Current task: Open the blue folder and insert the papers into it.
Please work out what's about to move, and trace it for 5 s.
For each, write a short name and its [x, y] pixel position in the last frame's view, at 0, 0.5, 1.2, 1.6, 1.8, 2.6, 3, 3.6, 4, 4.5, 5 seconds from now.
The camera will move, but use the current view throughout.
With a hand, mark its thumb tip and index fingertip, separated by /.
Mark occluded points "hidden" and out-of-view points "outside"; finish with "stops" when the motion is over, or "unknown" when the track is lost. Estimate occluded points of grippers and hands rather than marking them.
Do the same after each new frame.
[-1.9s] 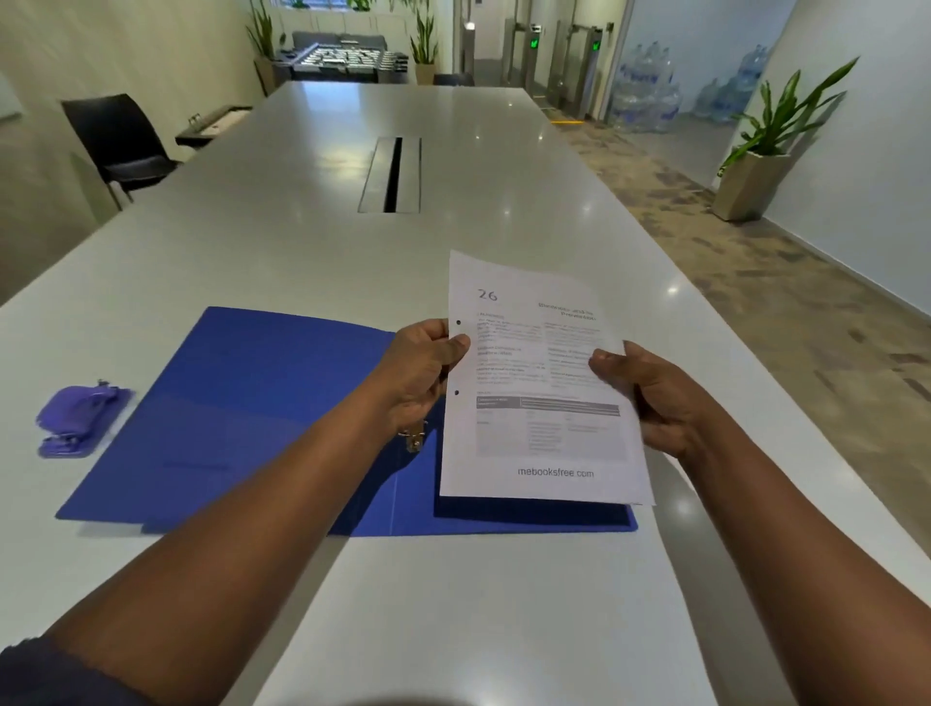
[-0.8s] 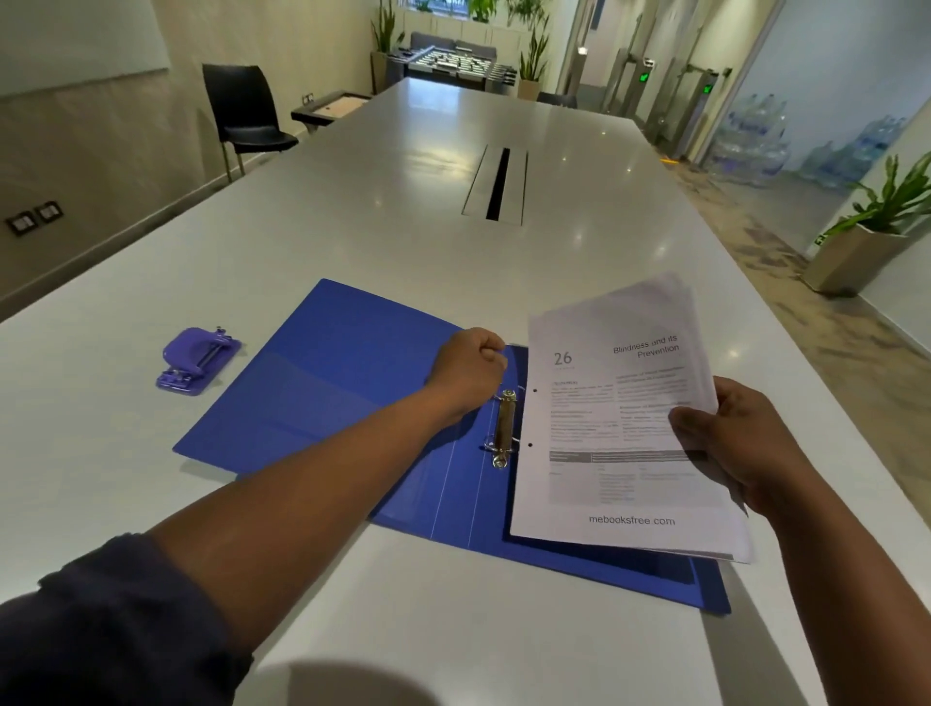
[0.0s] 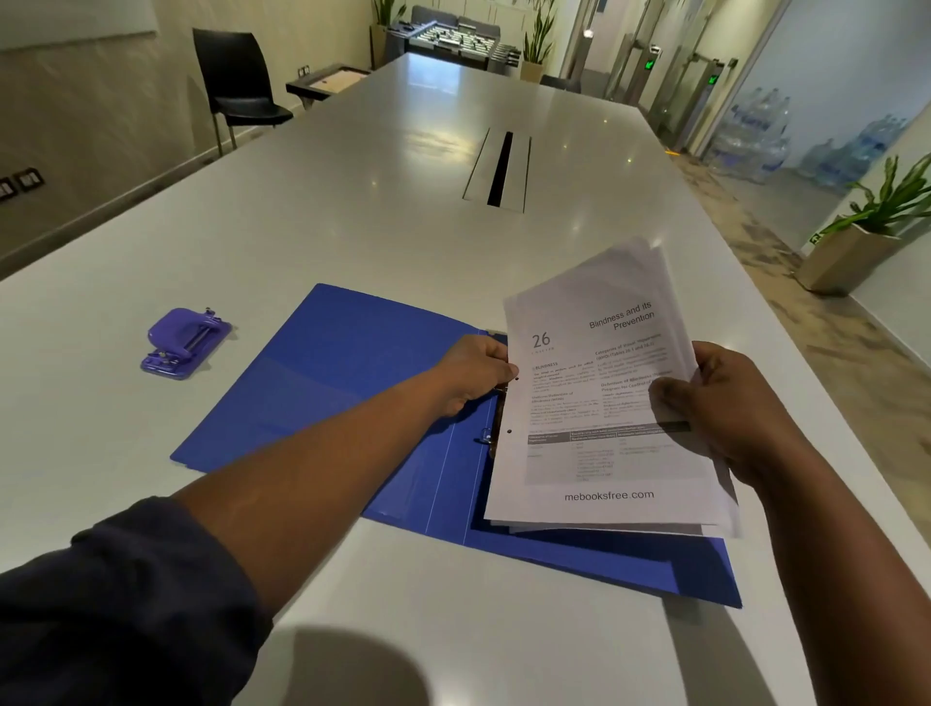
stack of printed papers: [604, 396] [598, 393] [590, 398] [582, 389] [585, 405] [591, 404] [592, 421] [606, 437] [613, 436] [616, 455] [617, 430]
left hand: [514, 371]/[518, 367] [515, 377]/[509, 370] [502, 387]/[493, 400] [500, 378]/[512, 400] [488, 406]/[495, 411] [500, 416]/[500, 415] [504, 420]/[500, 418] [511, 430]/[510, 424] [513, 430]/[506, 416] [508, 418]/[511, 406] [511, 367]/[510, 373]
right hand: [660, 390]/[650, 364] [663, 378]/[643, 356] [656, 382]/[641, 355] [654, 372]/[641, 350] [655, 389]/[639, 365] [661, 390]/[639, 366] [659, 400]/[639, 374] [667, 401]/[648, 376] [664, 386]/[653, 361] [663, 419]/[652, 391] [659, 393]/[649, 365]

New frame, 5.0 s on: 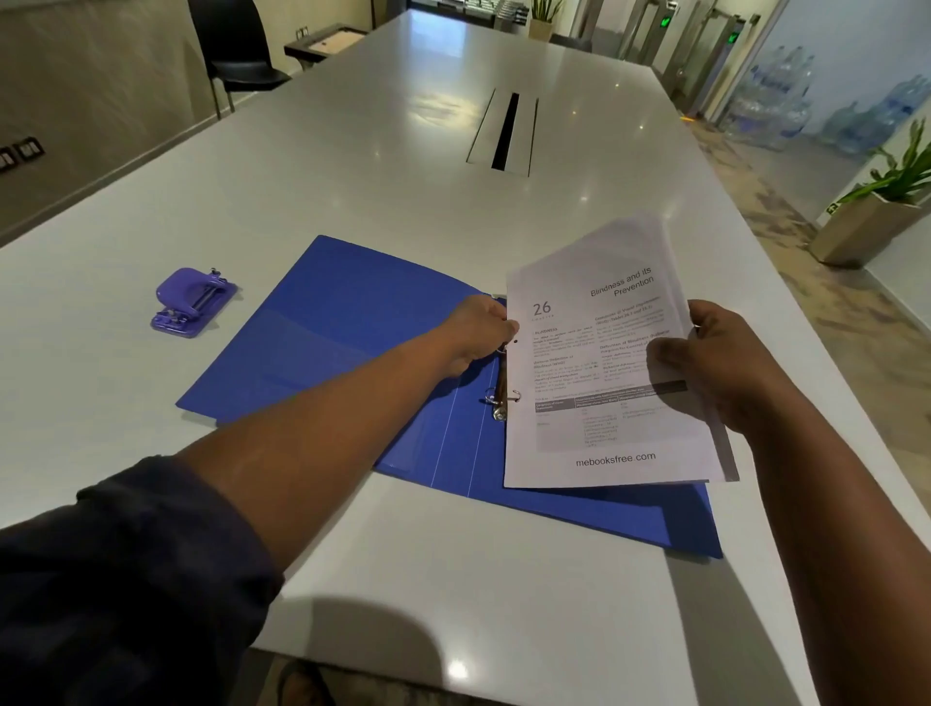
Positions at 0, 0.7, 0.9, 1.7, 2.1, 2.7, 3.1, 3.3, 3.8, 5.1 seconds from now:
blue ring binder: [439, 396] [439, 396] [439, 396] [439, 396] [439, 396] [439, 396] [439, 396] [439, 396] [439, 396] [484, 363]
stack of printed papers: [608, 364] [612, 370] [605, 394] [595, 390] stops
left hand: [512, 327]/[512, 333] [519, 338]/[513, 327] [508, 344]/[519, 331] [488, 411]/[497, 341] [486, 392]/[484, 391] [497, 369]/[495, 372] [497, 372]/[509, 363] [500, 371]/[509, 361] [504, 374]/[500, 371] [319, 230]/[312, 218]
right hand: [658, 350]/[650, 323] [670, 367]/[659, 339] [658, 391]/[651, 360] [570, 386]/[573, 360] [518, 397]/[516, 407] [526, 368]/[523, 383] [527, 376]/[522, 396] [527, 374]/[521, 392] [514, 389]/[534, 402] [506, 405]/[534, 408]

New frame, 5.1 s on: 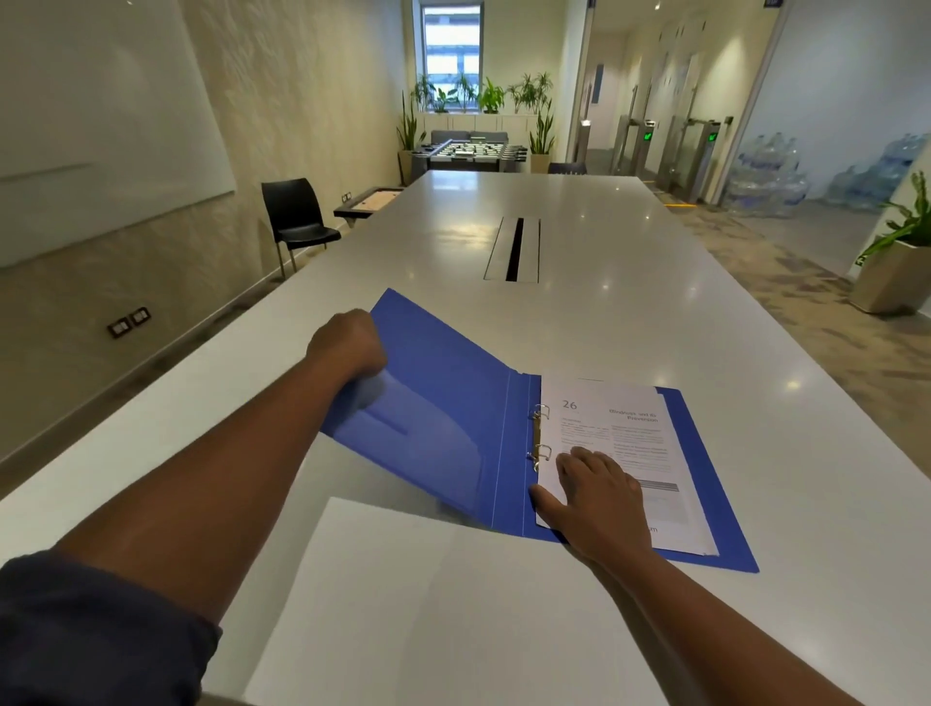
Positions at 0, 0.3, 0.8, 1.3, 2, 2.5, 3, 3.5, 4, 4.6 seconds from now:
blue ring binder: [509, 444] [538, 437] [613, 425] [626, 456] [619, 457] [570, 408] [520, 395] [527, 401] [528, 394] [528, 390]
left hand: [368, 352]/[363, 344] [431, 291]/[435, 293] [596, 364]/[590, 366] [601, 457]/[588, 423] [578, 426]/[555, 424] [527, 394]/[506, 378] [481, 377]/[468, 368] [491, 374]/[465, 361] [488, 368]/[455, 348] [501, 372]/[471, 340]
right hand: [534, 480]/[561, 482] [561, 448]/[577, 438] [712, 371]/[685, 380] [691, 454]/[705, 471] [647, 488]/[684, 489] [635, 426]/[674, 414] [575, 401]/[592, 393] [583, 404]/[597, 415] [576, 381]/[595, 399] [562, 373]/[590, 349]

